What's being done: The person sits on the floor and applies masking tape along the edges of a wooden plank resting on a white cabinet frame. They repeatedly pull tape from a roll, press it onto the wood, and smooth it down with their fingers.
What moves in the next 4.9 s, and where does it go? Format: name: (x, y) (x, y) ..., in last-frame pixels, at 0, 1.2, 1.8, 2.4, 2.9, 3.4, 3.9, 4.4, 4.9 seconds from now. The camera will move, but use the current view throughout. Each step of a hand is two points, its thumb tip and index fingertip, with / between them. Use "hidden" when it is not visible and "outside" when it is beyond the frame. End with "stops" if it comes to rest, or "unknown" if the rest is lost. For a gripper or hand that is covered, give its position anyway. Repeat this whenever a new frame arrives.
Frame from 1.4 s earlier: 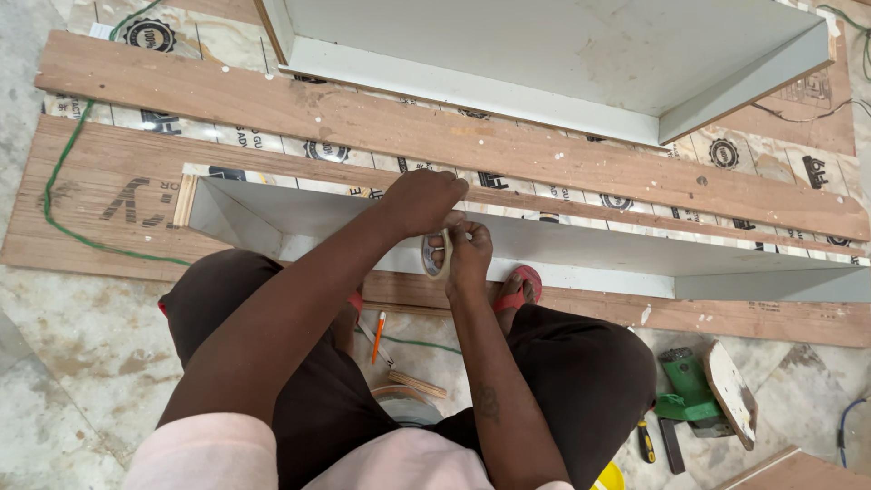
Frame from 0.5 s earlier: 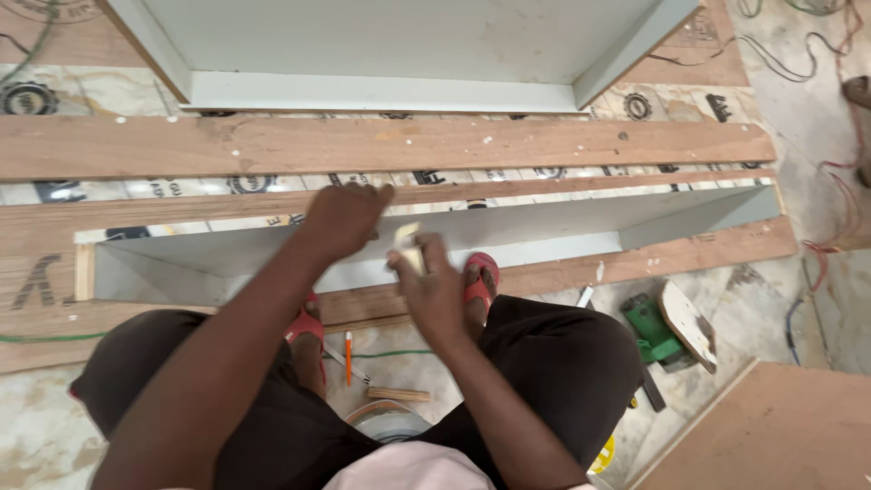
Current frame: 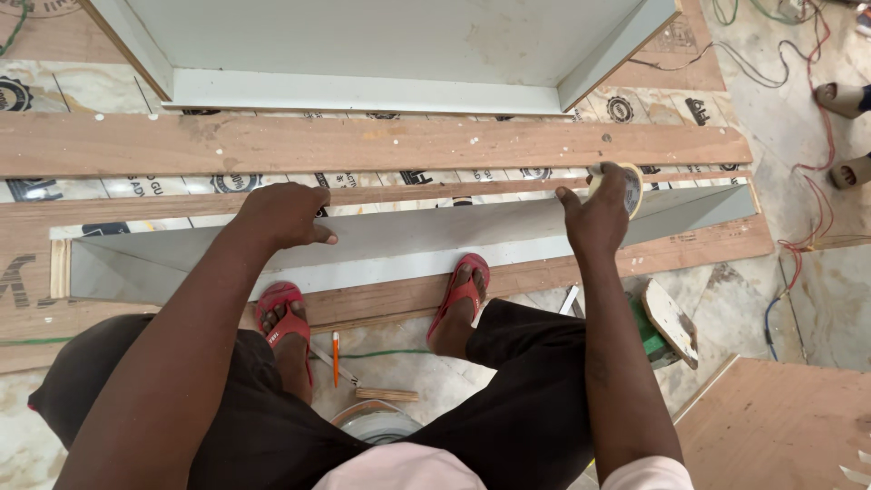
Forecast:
roll of masking tape: (626, 189) (637, 169) (546, 175) (551, 182) (540, 179) (547, 181) (536, 178) (539, 180) (547, 186)
long narrow white cabinet frame: (429, 242) (428, 231) (484, 222) (498, 226) stops
left hand: (332, 245)/(318, 211) (313, 225)/(299, 212) (421, 207)/(388, 208) (403, 196)/(395, 197) (274, 199)/(270, 197) (473, 153)/(442, 164) (400, 152)/(366, 144) (294, 148)/(262, 147) (152, 138)/(137, 171)
right hand: (561, 192)/(603, 169) (612, 159)/(647, 149) (536, 158)/(569, 150) (546, 166)/(574, 150) (539, 160)/(559, 147) (545, 164)/(567, 150) (531, 163)/(551, 149) (535, 161)/(554, 148) (545, 170)/(565, 156)

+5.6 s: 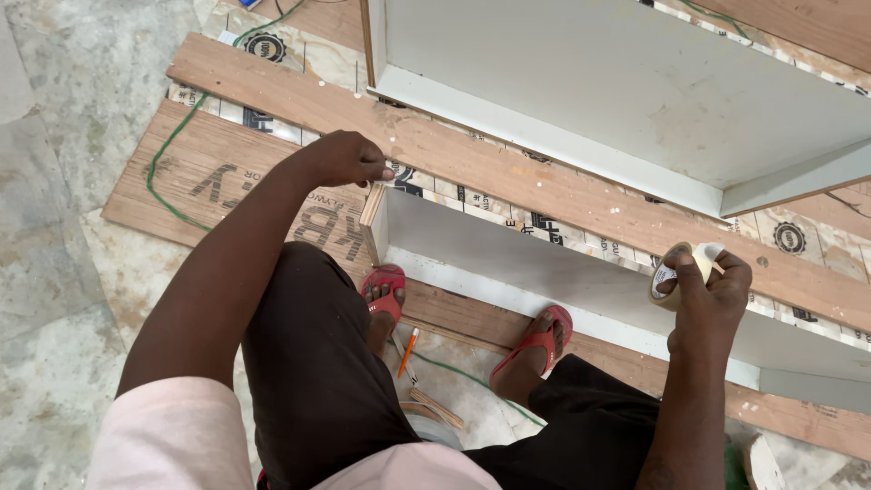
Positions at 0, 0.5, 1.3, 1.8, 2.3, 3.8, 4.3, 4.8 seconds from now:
roll of masking tape: (685, 274) (682, 273) (692, 274) (692, 285) (666, 251) (597, 224) (595, 227) (617, 224)
left hand: (395, 179)/(367, 183) (421, 195)/(392, 187) (410, 165)/(375, 160) (426, 139)/(394, 145) (553, 239)/(539, 234) (360, 168)/(354, 170) (403, 186)/(355, 193) (372, 138)/(357, 154)
right hand: (685, 256)/(711, 249) (682, 255)/(708, 248) (695, 256)/(721, 250) (691, 267)/(718, 263) (649, 240)/(679, 234) (566, 232)/(600, 212) (565, 231)/(597, 211) (589, 227)/(623, 210)

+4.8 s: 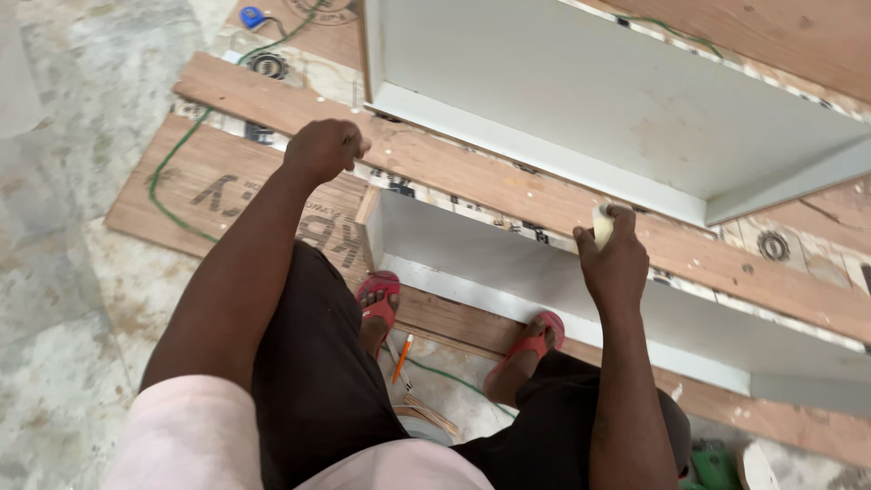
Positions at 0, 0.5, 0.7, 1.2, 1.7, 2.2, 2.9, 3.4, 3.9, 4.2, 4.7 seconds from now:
roll of masking tape: (603, 227) (624, 236) (622, 237) (618, 236) (623, 239) (629, 243) (629, 246) (637, 245) (634, 246) stops
left hand: (369, 143)/(354, 158) (538, 241)/(526, 231) (519, 240)/(518, 232) (531, 258)/(503, 233) (485, 232)/(488, 218) (489, 228)/(499, 219) (515, 245)/(510, 224) (469, 235)/(505, 212) (518, 245)/(509, 232) (491, 238)/(508, 226) (520, 248)/(508, 234)
right hand: (577, 230)/(609, 214) (601, 233)/(635, 219) (599, 234)/(634, 220) (595, 234)/(628, 220) (600, 237)/(634, 224) (607, 241)/(641, 229) stops

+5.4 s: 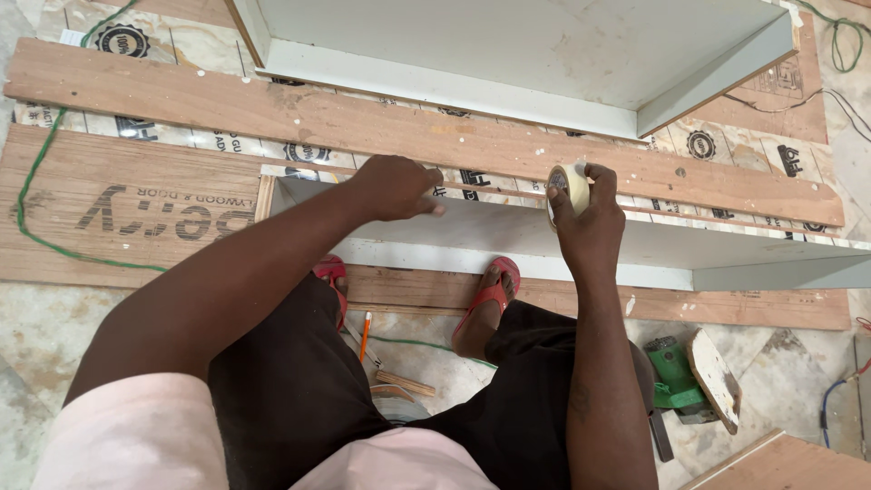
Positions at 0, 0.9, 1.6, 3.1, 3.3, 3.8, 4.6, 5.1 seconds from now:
roll of masking tape: (566, 192) (565, 190) (566, 192) (583, 182) (610, 188) (573, 194) (510, 210) (499, 223)
left hand: (438, 211)/(432, 184) (454, 208)/(436, 191) (445, 219)/(430, 187) (418, 189)/(433, 174) (381, 198)/(414, 164) (413, 189)/(411, 180) (509, 185)/(507, 160) (509, 187)/(499, 180)
right hand: (552, 188)/(585, 169) (546, 189)/(578, 170) (549, 189)/(581, 170) (568, 178)/(596, 161) (598, 179)/(631, 163) (551, 196)/(580, 180) (498, 207)/(514, 177) (509, 207)/(551, 177)

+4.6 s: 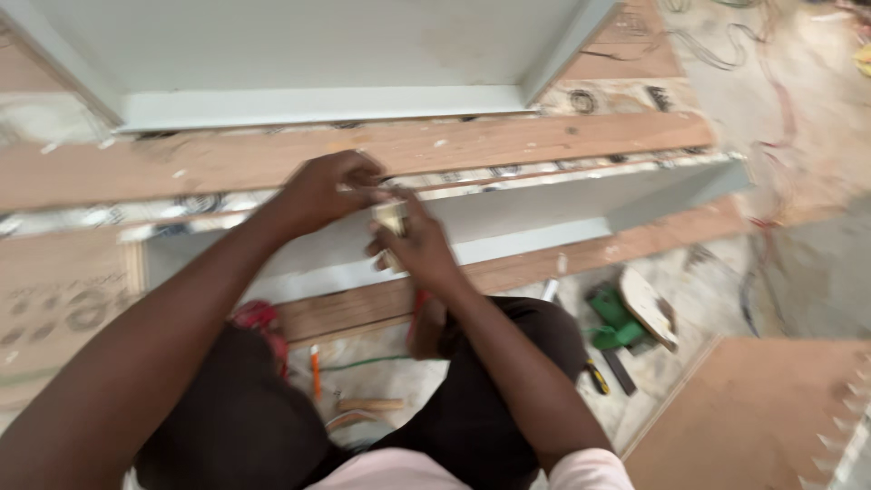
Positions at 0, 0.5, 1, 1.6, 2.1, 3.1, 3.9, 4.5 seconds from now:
roll of masking tape: (391, 223) (388, 237) (371, 264) (369, 262) (367, 266) (364, 270) stops
left hand: (382, 199)/(377, 176) (389, 200)/(378, 196) (383, 198)/(368, 197) (380, 192)/(369, 192) (379, 193)/(370, 193) (377, 196)/(368, 195) (378, 199)/(366, 199) (375, 220)/(369, 217)
right hand: (375, 223)/(386, 190) (387, 220)/(423, 181) (373, 235)/(380, 231) (371, 232)/(373, 227) (374, 230)/(371, 234) (372, 230)/(368, 238) stops

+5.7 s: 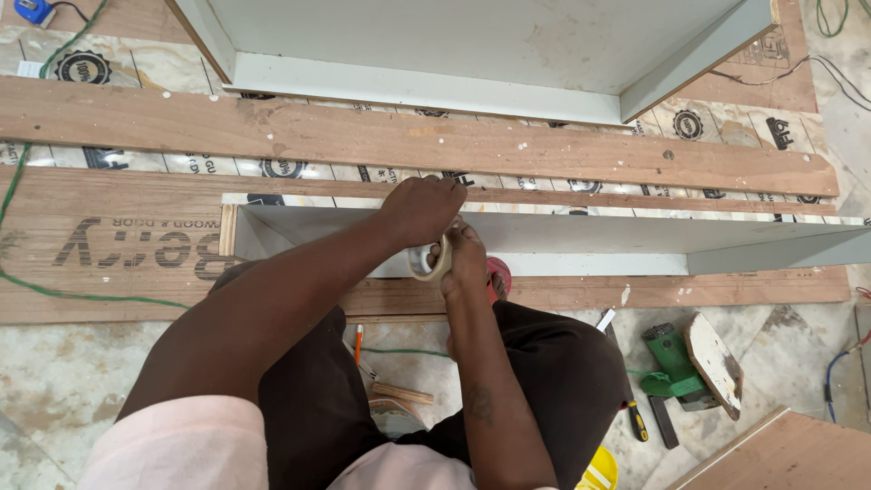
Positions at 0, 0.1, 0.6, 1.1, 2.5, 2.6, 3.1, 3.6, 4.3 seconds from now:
roll of masking tape: (430, 257) (418, 256) (409, 275) (407, 256) (420, 244) (419, 243) (412, 249) stops
left hand: (452, 222)/(451, 197) (456, 223)/(454, 199) (445, 231)/(471, 182) (420, 228)/(407, 214) (443, 178)/(426, 174) (443, 178)/(426, 175) (440, 182)/(425, 180) (430, 197)/(421, 196) (432, 221)/(421, 200)
right hand: (453, 224)/(446, 224) (447, 229)/(440, 228) (412, 252)/(415, 243) (408, 235)/(414, 207) (430, 222)/(439, 222) (429, 221)/(437, 224) (426, 214)/(434, 223) stops

